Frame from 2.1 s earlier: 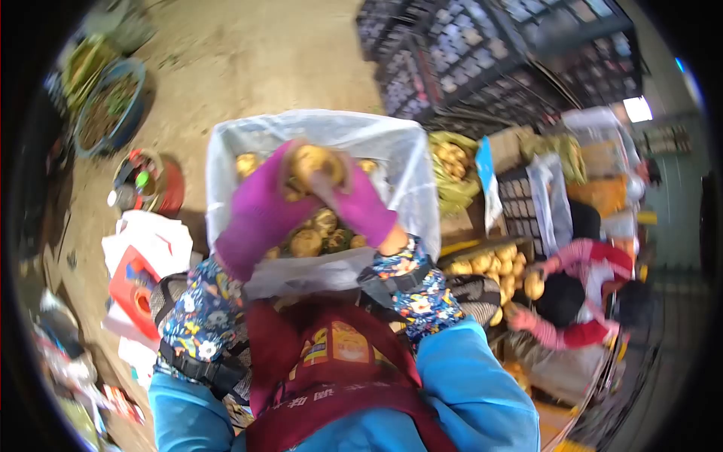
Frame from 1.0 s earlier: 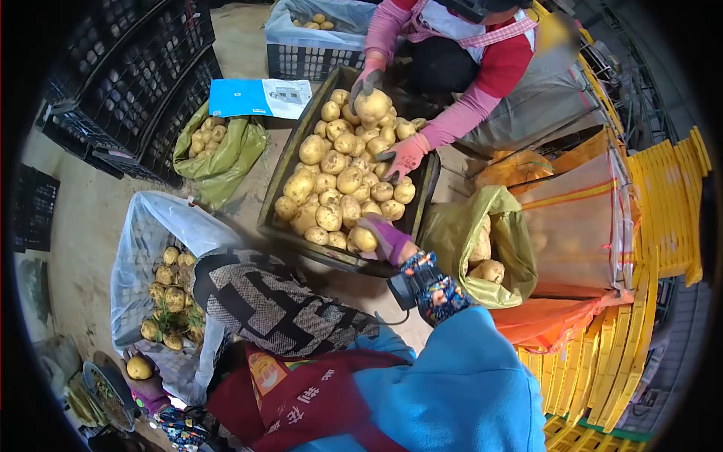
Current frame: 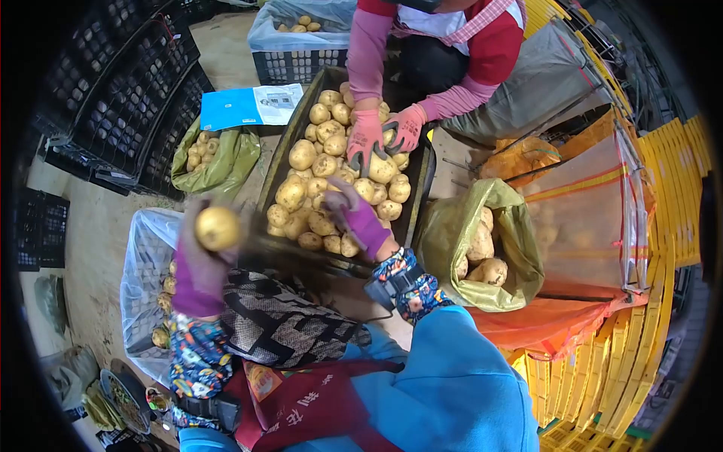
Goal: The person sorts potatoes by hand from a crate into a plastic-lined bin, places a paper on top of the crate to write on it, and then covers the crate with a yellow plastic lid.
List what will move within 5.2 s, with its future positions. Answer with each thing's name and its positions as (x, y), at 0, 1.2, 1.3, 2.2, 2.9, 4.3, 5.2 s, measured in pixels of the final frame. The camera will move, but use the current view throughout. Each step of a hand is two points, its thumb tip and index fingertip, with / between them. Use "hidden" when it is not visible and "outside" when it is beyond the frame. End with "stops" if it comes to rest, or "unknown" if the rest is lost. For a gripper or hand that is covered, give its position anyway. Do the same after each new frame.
large yellow potato: hidden hidden hidden hidden hidden (105, 386) (137, 368)
left hand: (203, 214)/(211, 196) (114, 343)/(118, 327) (118, 353)/(122, 338) (117, 363)/(116, 347) (106, 389)/(105, 372) (98, 384)/(97, 373) (122, 355)/(113, 329)
right hand: (331, 204)/(333, 183) (349, 188)/(354, 173) (348, 173)/(352, 158) (334, 125)/(340, 111) (202, 353)/(199, 352) (224, 354)/(221, 352) (122, 319)/(123, 306)

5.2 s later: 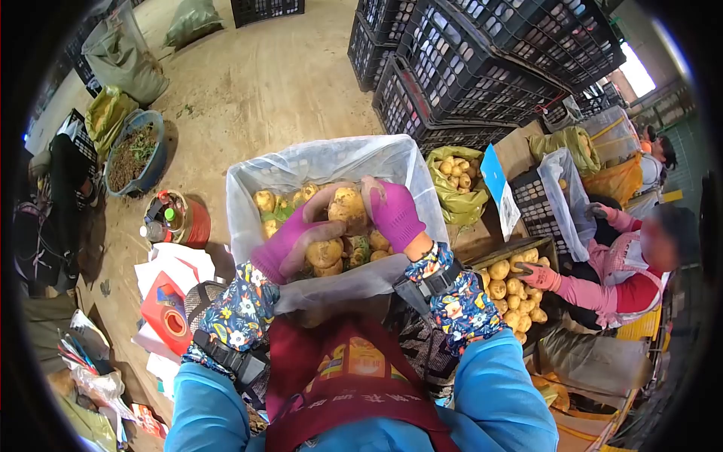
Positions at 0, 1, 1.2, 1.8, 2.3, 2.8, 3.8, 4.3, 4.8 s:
large yellow potato: (324, 251) (318, 239) (316, 246) (314, 239) (286, 228) (247, 209) (408, 188) (479, 281) (474, 279)
muddy oval potato: (347, 210) (327, 186) (332, 196) (319, 192) (303, 183) (323, 191) (515, 261) hidden hidden
left hand: (344, 228)/(352, 191) (320, 201)/(327, 178) (324, 210)/(324, 174) (319, 216)/(316, 171) (283, 182)/(304, 179) (284, 196)/(287, 177) (504, 208)/(501, 206) (547, 279)/(541, 279) (332, 169)/(344, 164)
right hand: (356, 194)/(364, 187) (328, 190)/(340, 184) (339, 173)/(345, 176) (340, 173)/(338, 167) (314, 196)/(315, 157) (318, 217)/(333, 174) (510, 265)/(517, 262) (519, 306)/(518, 294) (520, 292)/(534, 286)

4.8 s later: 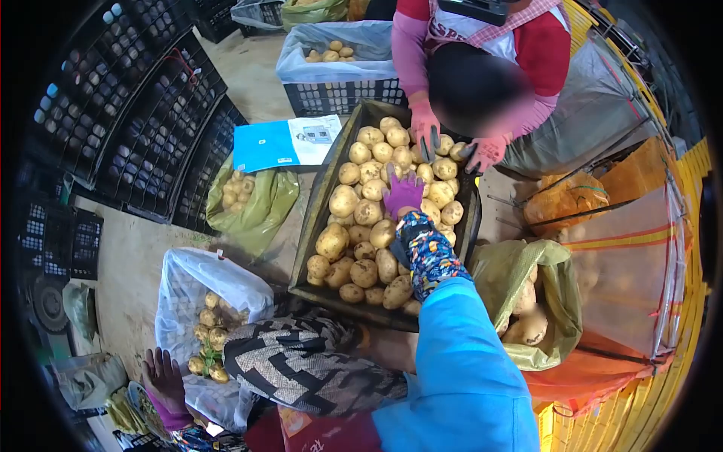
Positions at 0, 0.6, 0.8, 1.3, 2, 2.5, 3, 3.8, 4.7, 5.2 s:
left hand: (145, 365)/(149, 349) (156, 378)/(159, 365) (159, 378)/(163, 365) (173, 375)/(181, 365) (173, 377)/(179, 366) (212, 380)/(219, 369) (214, 387)/(218, 374) (214, 386)/(218, 373) (236, 350)/(230, 343) (238, 349)/(235, 343)
right hand: (384, 190)/(391, 165) (381, 182)/(390, 161) (380, 179)/(387, 160) (387, 144)/(390, 129) (380, 236)/(384, 209) (385, 292)/(391, 266) (384, 291)/(391, 266) (383, 291)/(392, 267) (373, 183)/(379, 171) (359, 136)/(365, 130)

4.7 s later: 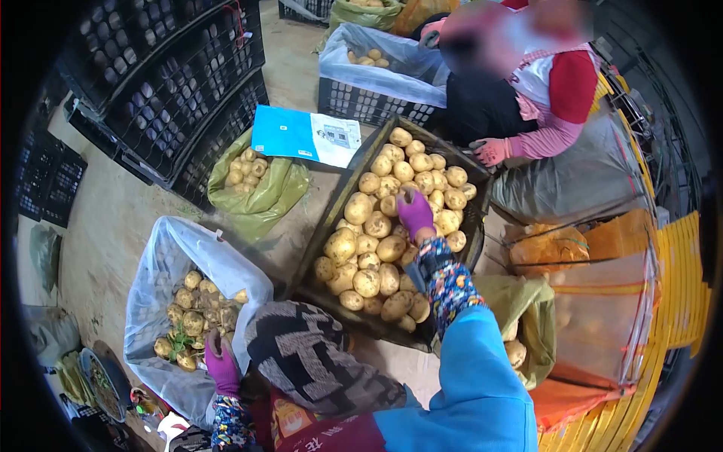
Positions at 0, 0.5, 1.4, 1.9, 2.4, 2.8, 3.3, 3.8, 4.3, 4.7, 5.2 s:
smooth yellow potato: hidden hidden hidden hidden hidden hidden hidden hidden hidden (153, 317) (123, 384)
left hand: (222, 341)/(216, 333) (225, 341)/(221, 334) (224, 344)/(223, 338) (222, 339)/(217, 332) (106, 384)/(108, 369) (96, 397)/(94, 378) (94, 393)/(96, 375) (97, 390)/(99, 373) (96, 385)/(99, 368) (96, 375)/(103, 358) (113, 380)/(113, 368)
right hand: (397, 199)/(404, 188) (381, 149)/(386, 144) (398, 141)/(401, 139) (387, 166)/(390, 156) (155, 283)/(155, 273) (204, 352)/(200, 341) (206, 360)/(205, 351) (207, 289)/(208, 281) (257, 293)/(252, 291) (145, 310)/(152, 318) (219, 309)/(209, 305)

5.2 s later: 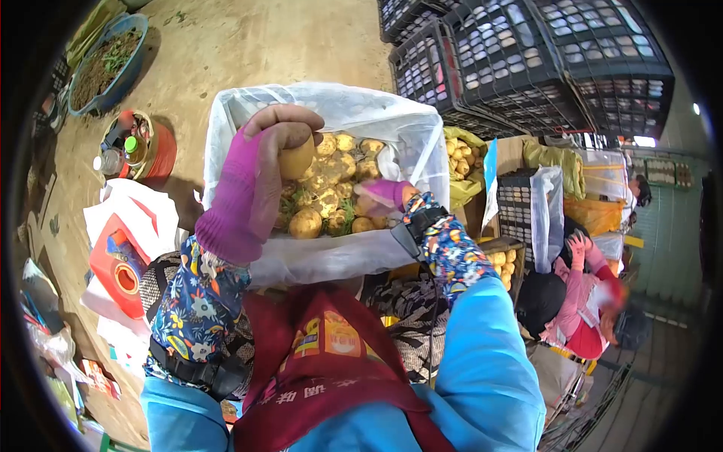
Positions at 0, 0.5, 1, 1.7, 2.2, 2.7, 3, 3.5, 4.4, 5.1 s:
smooth yellow potato: (295, 156) (281, 124) (285, 130) (285, 137) (326, 167) (602, 405) outside (554, 428) hidden hidden
small yellow potato: hidden hidden hidden (373, 191) (369, 215) (579, 410) outside (542, 435) hidden hidden
black plastic crate liner: (500, 267) (500, 267) (500, 267) (500, 267) (500, 267) (500, 267) (500, 267) (500, 267) (500, 267) (476, 313)
left hand: (294, 131)/(313, 123) (277, 83)/(295, 78) (278, 87)/(298, 87) (271, 98)/(299, 94) (330, 147)/(340, 125) (350, 252)/(358, 236) (358, 260)/(366, 244) (350, 252)/(358, 235) (326, 274)/(339, 252) (529, 269)/(525, 254)
right hand: (369, 205)/(356, 188) (363, 202)/(368, 180) (367, 199)/(372, 177) (373, 201)/(371, 178) (371, 192)/(363, 164) (592, 407)/(609, 398) outside (555, 440)/(557, 430) (467, 362)/(467, 355) (418, 366)/(413, 362)

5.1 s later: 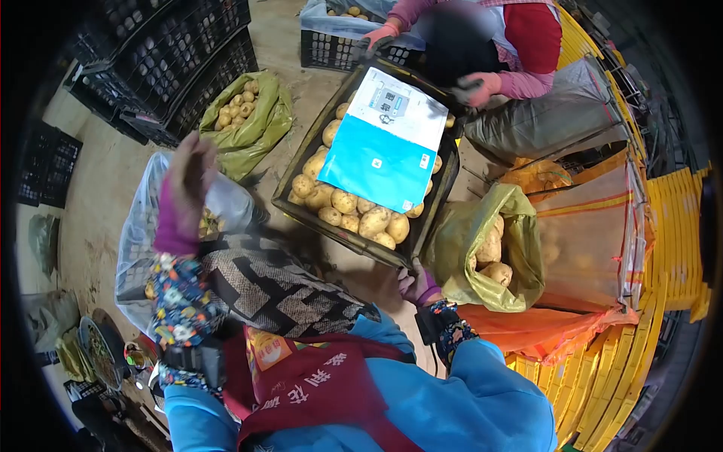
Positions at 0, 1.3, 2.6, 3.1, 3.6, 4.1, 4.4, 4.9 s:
black plastic crate liner: (371, 164) (382, 154) (358, 162) (362, 170) (348, 164) stops
marker pen: hidden hidden hidden hidden (188, 418) (138, 393) (92, 360) (329, 201)
left hand: (184, 155)/(198, 139) (315, 181)/(308, 174) (365, 241)/(363, 238) (184, 205)/(185, 181) (188, 423)/(183, 420) unknown
right hand: (413, 258)/(403, 260) (374, 227)/(375, 223) (365, 219)/(366, 225) (398, 124)/(396, 130) (328, 96)/(335, 84) unknown

